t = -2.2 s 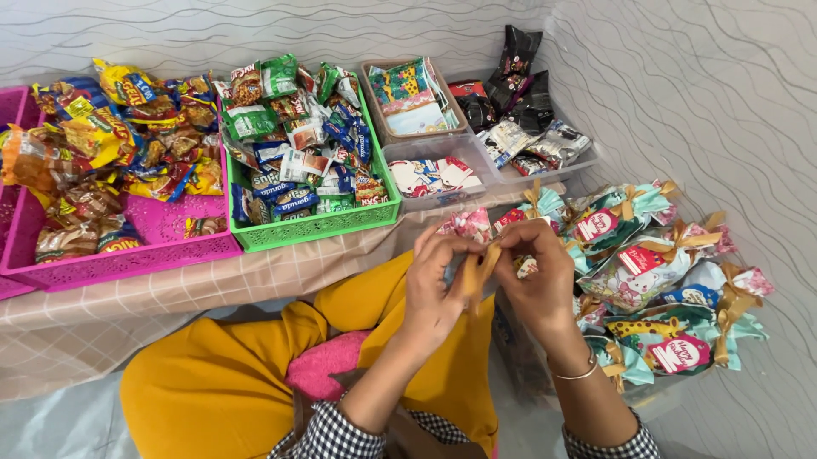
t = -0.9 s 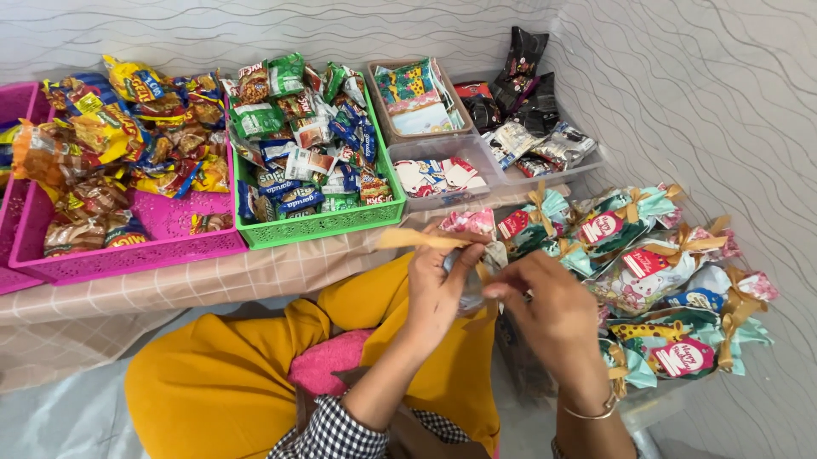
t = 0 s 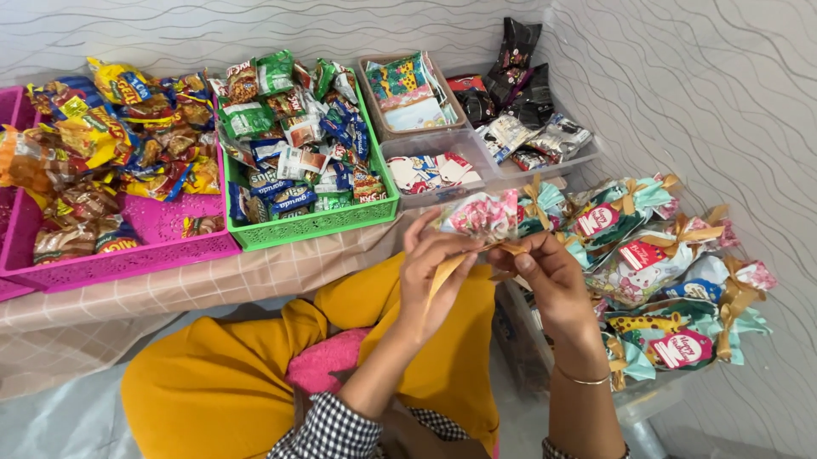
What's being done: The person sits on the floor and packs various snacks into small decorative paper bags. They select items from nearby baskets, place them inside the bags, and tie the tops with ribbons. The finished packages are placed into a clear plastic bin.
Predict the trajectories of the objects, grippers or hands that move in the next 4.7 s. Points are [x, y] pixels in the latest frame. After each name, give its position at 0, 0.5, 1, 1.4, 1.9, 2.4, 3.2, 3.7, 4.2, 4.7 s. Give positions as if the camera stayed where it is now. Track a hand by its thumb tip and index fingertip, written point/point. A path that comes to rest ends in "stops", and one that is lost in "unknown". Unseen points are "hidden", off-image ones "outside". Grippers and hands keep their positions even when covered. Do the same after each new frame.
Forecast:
filled pink floral gift bag with gold ribbon and tag: [475, 232] [458, 239] [482, 250] [481, 255] [487, 256] [486, 261] [471, 291] [494, 246] [487, 244] [484, 246]
left hand: [480, 253]/[480, 246] [430, 249]/[475, 268] [510, 314]/[494, 271] [487, 291]/[477, 276] [477, 277]/[466, 280] [489, 246]/[491, 254] [503, 270]/[492, 246] [511, 246]/[501, 243] [497, 246]/[484, 244] [497, 244]/[480, 242]
right hand: [517, 253]/[512, 254] [500, 276]/[500, 274] [506, 298]/[505, 300] [505, 309]/[502, 301] [521, 280]/[519, 286] [535, 256]/[532, 265] [497, 264]/[504, 260] [527, 231]/[524, 231] [508, 246]/[510, 237] [504, 247]/[525, 232]

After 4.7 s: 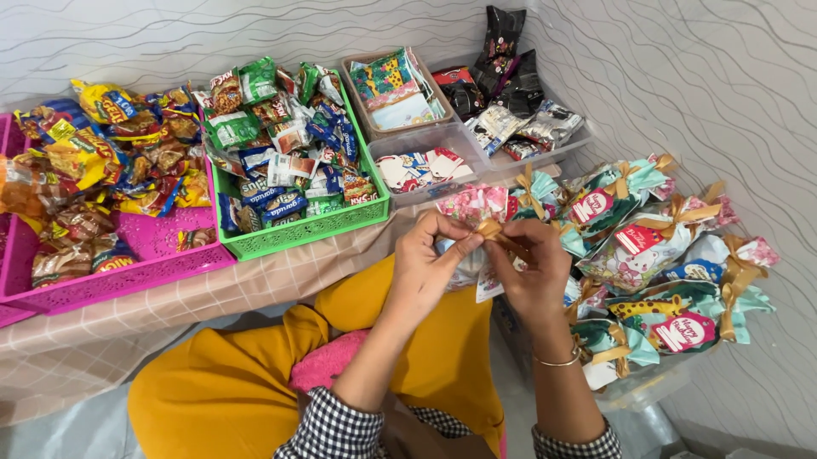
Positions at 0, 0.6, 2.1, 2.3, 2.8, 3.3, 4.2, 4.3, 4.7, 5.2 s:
filled pink floral gift bag with gold ribbon and tag: [468, 242] [466, 241] [465, 252] [460, 253] [458, 255] [510, 278] [586, 298] stops
filled teal giraffe gift bag with pink tag: [666, 315] [666, 315] [666, 315] [666, 315] [666, 315] [666, 315] [666, 315] [699, 325] [718, 336] [702, 339]
left hand: [482, 240]/[465, 239] [479, 241]/[469, 241] [471, 235]/[462, 235] [453, 225]/[448, 226] [428, 219]/[427, 222] [488, 261]/[476, 251] [493, 296]/[499, 295] stops
right hand: [489, 242]/[509, 225] [486, 236]/[486, 228] [481, 249]/[480, 247] [496, 245]/[493, 252] [494, 262]/[490, 267] [503, 288]/[527, 270] [611, 291]/[644, 275] [610, 291]/[680, 293] [651, 278]/[688, 279] [777, 382]/[816, 384]

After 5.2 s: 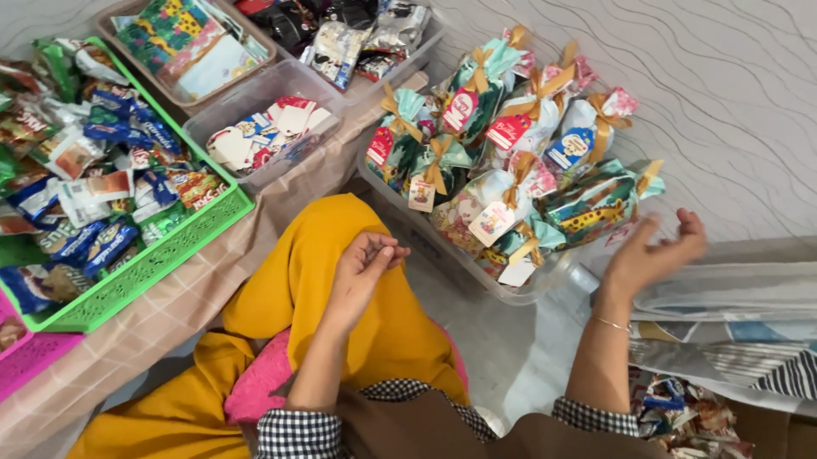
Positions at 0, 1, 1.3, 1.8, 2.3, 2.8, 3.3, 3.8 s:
filled teal giraffe gift bag with pink tag: [594, 207] [577, 192] [580, 190] [575, 188] [571, 188] [562, 187] [563, 165] [563, 165]
left hand: [389, 247]/[395, 246] [389, 249]/[398, 244] [390, 250]/[397, 246] [390, 250]/[397, 245] [389, 250]/[397, 245] [390, 251]/[395, 244] [322, 231]/[327, 222] [222, 208]/[214, 181]
right hand: [658, 222]/[687, 213] [530, 202]/[550, 180] [535, 200]/[556, 178] [540, 199]/[576, 178] [548, 190]/[555, 171] [592, 179]/[596, 169] [324, 186]/[316, 168] [275, 184]/[269, 173]

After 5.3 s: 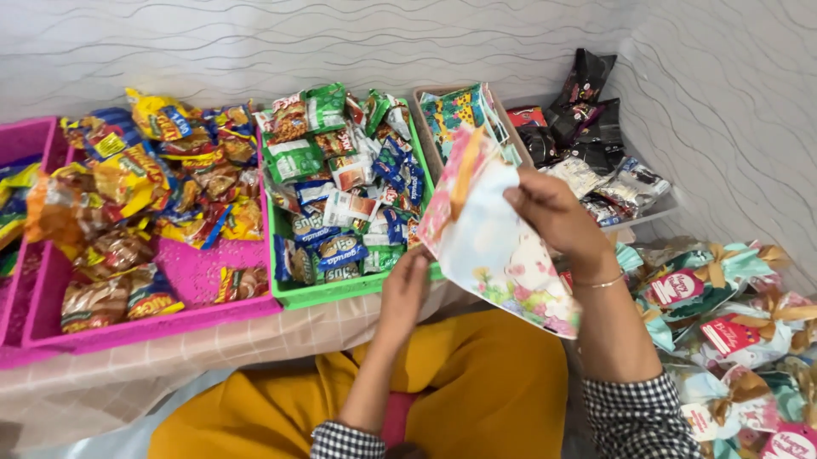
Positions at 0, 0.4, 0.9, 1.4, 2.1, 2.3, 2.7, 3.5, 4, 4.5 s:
flat pink floral gift bag with cartoon print: [495, 240] [483, 321] [462, 324] [435, 384] [438, 368] [453, 402] [449, 391] [511, 328] [555, 277] [555, 275]
left hand: [427, 258]/[432, 244] [409, 302]/[412, 317] [361, 357]/[385, 365] [448, 379]/[433, 390] [443, 387]/[440, 389] [451, 404]/[449, 402] [441, 396]/[438, 400] [486, 340]/[506, 291] [533, 280]/[550, 229] [524, 273]/[549, 228]
right hand: [504, 200]/[486, 187] [503, 296]/[488, 277] [553, 285]/[568, 250] [453, 413]/[458, 383] [505, 400]/[502, 389] [462, 413]/[458, 407] [483, 391]/[460, 385] [639, 267]/[648, 268] [552, 194]/[549, 180] [550, 184]/[542, 174]

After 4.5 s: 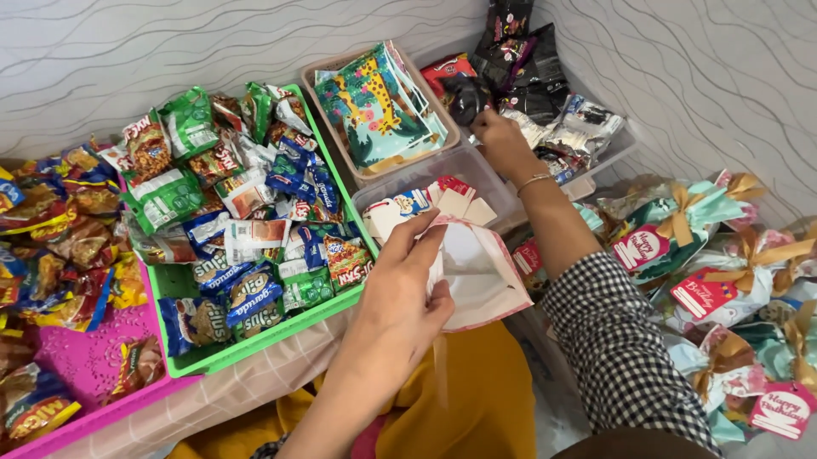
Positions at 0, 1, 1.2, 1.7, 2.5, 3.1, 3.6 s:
flat pink floral gift bag with cartoon print: [475, 275] [470, 278] [465, 277] [471, 304] [297, 354] [236, 365] [406, 244]
black and purple snack packet: [467, 99] [467, 100] [492, 107] [626, 256] outside outside outside
left hand: [432, 288]/[450, 228] [432, 290]/[448, 236] [422, 292]/[444, 229] [436, 312]/[459, 238] [375, 418]/[409, 371] outside outside
right hand: [484, 143]/[474, 132] [458, 120]/[461, 105] [484, 104]/[505, 97] [619, 246]/[722, 255] [466, 430]/outside [457, 382]/[596, 396] [469, 419]/[500, 354]

